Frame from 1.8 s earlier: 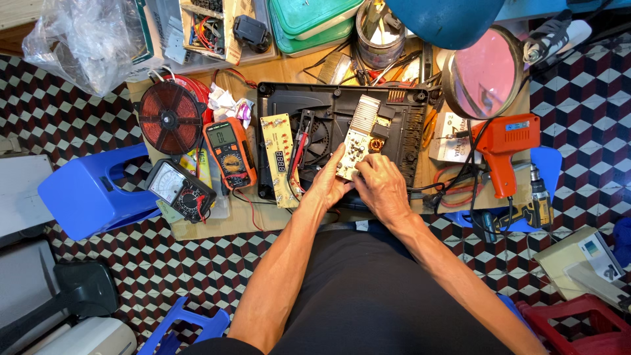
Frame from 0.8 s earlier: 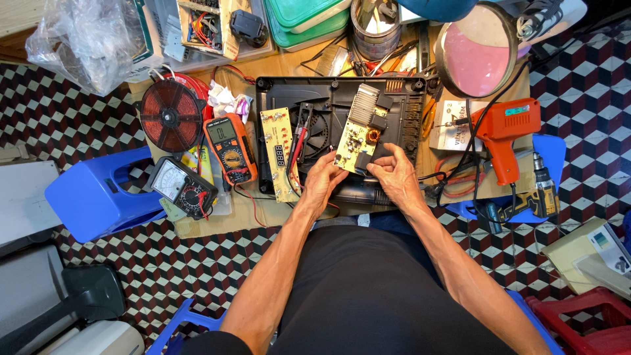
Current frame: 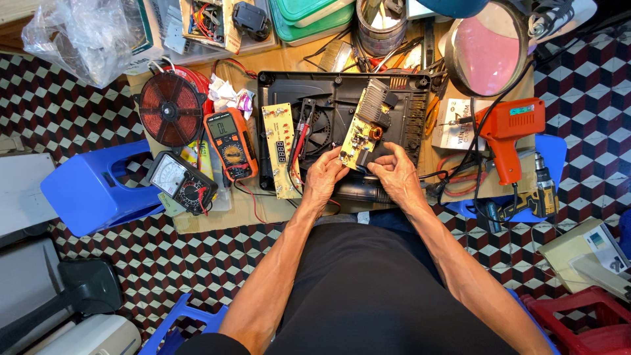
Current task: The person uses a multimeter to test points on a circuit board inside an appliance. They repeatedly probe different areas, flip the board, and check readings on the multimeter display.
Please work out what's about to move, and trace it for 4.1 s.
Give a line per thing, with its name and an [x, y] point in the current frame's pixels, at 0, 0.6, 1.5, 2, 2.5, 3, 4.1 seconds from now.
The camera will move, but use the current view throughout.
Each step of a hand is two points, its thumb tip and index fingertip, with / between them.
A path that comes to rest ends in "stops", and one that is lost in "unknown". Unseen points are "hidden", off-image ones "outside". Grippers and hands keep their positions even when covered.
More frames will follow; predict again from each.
left hand: [340, 159]/[343, 148] [339, 165]/[341, 154] [425, 201]/[432, 184] [418, 214]/[416, 189] [435, 226]/[435, 202] [441, 225]/[430, 192] [272, 60]/[252, 22]
right hand: [371, 166]/[387, 144] [373, 172]/[387, 150] [420, 118]/[418, 115] [416, 115]/[412, 117] [427, 121]/[421, 122] [409, 109]/[402, 110] outside

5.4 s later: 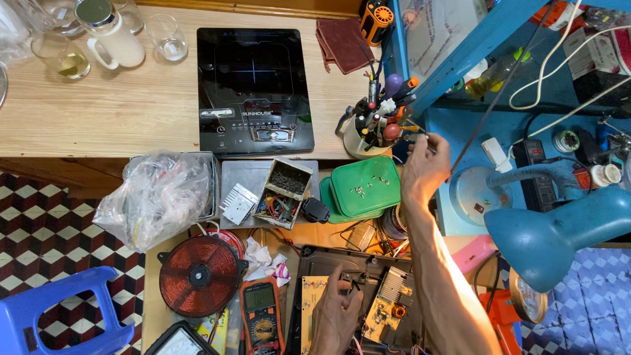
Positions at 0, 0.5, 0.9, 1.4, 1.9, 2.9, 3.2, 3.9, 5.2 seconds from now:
small screwdriver with red shaft: [418, 137] [400, 231] [392, 243] [382, 253] [394, 229] [405, 129] [402, 119] [404, 134] hidden
clear-handled screwdriver with metal shaft: hidden hidden hidden hidden hidden hidden hidden [416, 167] outside
left hand: [357, 297]/[333, 269] [365, 241]/[360, 223] [370, 234]/[368, 225] [366, 234]/[363, 220] [332, 221]/[340, 218] [333, 250]/[324, 241] [330, 248]/[320, 239] [349, 251]/[346, 243] outside
right hand: [422, 137]/[424, 136] [425, 246]/[421, 236] [414, 255]/[407, 249] [399, 266]/[389, 266] [416, 233]/[413, 230] [392, 137]/[404, 135] [392, 130]/[397, 130] [416, 178]/[426, 174] outside

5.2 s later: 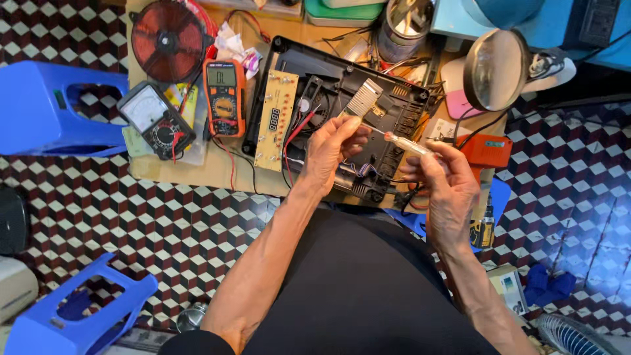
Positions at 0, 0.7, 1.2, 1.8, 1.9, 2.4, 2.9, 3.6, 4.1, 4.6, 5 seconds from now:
circuit board with heatsink: [361, 110] [351, 128] [353, 129] [358, 126] stops
clear-handled screwdriver with metal shaft: [402, 143] [364, 156] [365, 152] [347, 153] stops
left hand: [351, 121]/[357, 121] [330, 167]/[323, 158] [330, 159]/[323, 157] [324, 155]/[330, 154] stops
right hand: [431, 159]/[428, 147] [373, 163]/[372, 151] [374, 160]/[377, 149] [353, 160]/[354, 151] [354, 160]/[355, 151] [355, 160]/[356, 150] [354, 159]/[354, 150] [347, 159]/[345, 152] [347, 161]/[342, 152] [343, 162]/[345, 157] [348, 162]/[347, 156]

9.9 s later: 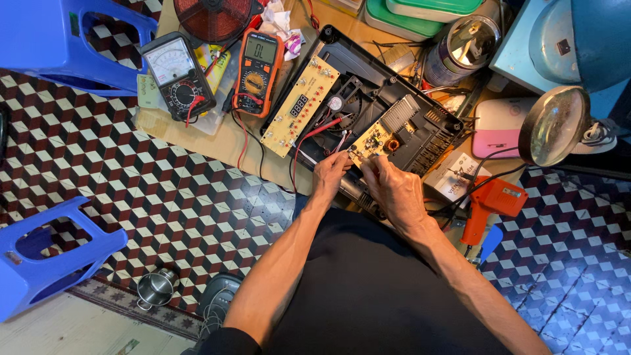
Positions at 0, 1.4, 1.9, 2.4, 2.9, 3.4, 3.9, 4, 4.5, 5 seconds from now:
clear-handled screwdriver with metal shaft: [366, 161] [364, 158] [365, 158] [366, 159] [365, 160] [365, 160] [365, 160] [366, 159] [366, 160] [418, 176]
right hand: [365, 169]/[375, 171] [362, 163]/[384, 178] [365, 162]/[376, 168] [365, 167]/[376, 171] [365, 166]/[375, 171] [365, 166]/[376, 170] [366, 166]/[374, 169] [367, 166]/[374, 168] [368, 167]/[376, 170] [425, 180]/[427, 176]

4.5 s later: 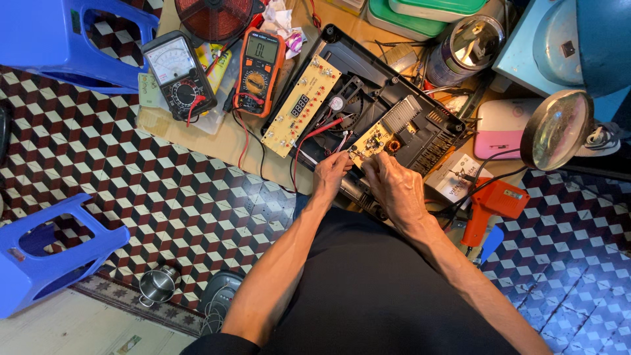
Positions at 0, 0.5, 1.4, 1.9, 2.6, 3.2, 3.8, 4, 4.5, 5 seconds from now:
clear-handled screwdriver with metal shaft: [367, 159] [418, 175] [420, 139] [424, 127] [444, 155] [353, 182] [327, 165] hidden hidden hidden
red multimeter probe: [326, 126] [326, 126] [326, 126] [326, 126] [326, 126] [326, 126] [335, 119] [330, 118] [276, 141] [287, 133]
black multimeter probe: [321, 115] [321, 115] [321, 115] [321, 115] [321, 115] [321, 115] [321, 115] [321, 115] [316, 116] [329, 153]
left hand: [345, 154]/[347, 152] [343, 157]/[341, 150] [369, 165]/[369, 154] [382, 172]/[389, 160] [362, 178]/[366, 169] [318, 148]/[314, 142] [321, 130]/[323, 124] [319, 130]/[318, 121] [274, 152]/[273, 150] [284, 131]/[294, 135]
right hand: [368, 166]/[376, 169] [426, 180]/[427, 175] [427, 149]/[411, 150] [431, 132]/[416, 137] [449, 162]/[453, 164] [369, 193]/[370, 190] [338, 158]/[337, 165] [340, 151]/[336, 159] [304, 111]/[318, 120] [337, 150]/[341, 146]

